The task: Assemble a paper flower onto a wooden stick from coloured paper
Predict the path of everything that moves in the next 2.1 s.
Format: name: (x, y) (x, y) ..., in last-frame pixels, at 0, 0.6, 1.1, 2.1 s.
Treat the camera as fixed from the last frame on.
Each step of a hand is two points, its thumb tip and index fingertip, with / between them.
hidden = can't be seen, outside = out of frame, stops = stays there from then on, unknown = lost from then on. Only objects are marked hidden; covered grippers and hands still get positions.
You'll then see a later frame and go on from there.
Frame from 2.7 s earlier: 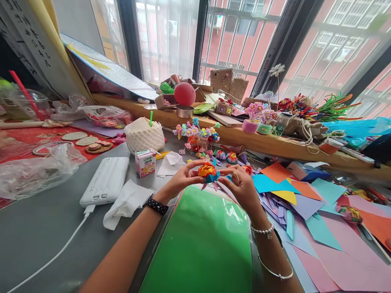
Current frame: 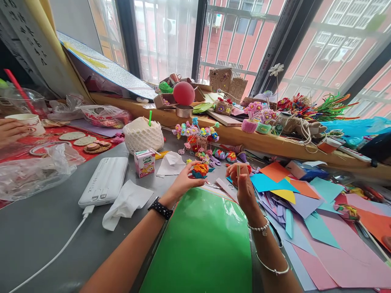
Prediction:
multicoloured paper flower: (199, 170) (208, 175) stops
thin wooden stick: (238, 173) (234, 188) (234, 190) (236, 187)
left hand: (208, 182)/(202, 164) (212, 186)/(209, 169) (213, 188)/(211, 171) (210, 183)/(209, 182)
right hand: (242, 173)/(230, 175) (213, 186)/(216, 186) (211, 186)/(212, 187) (213, 183)/(211, 184)

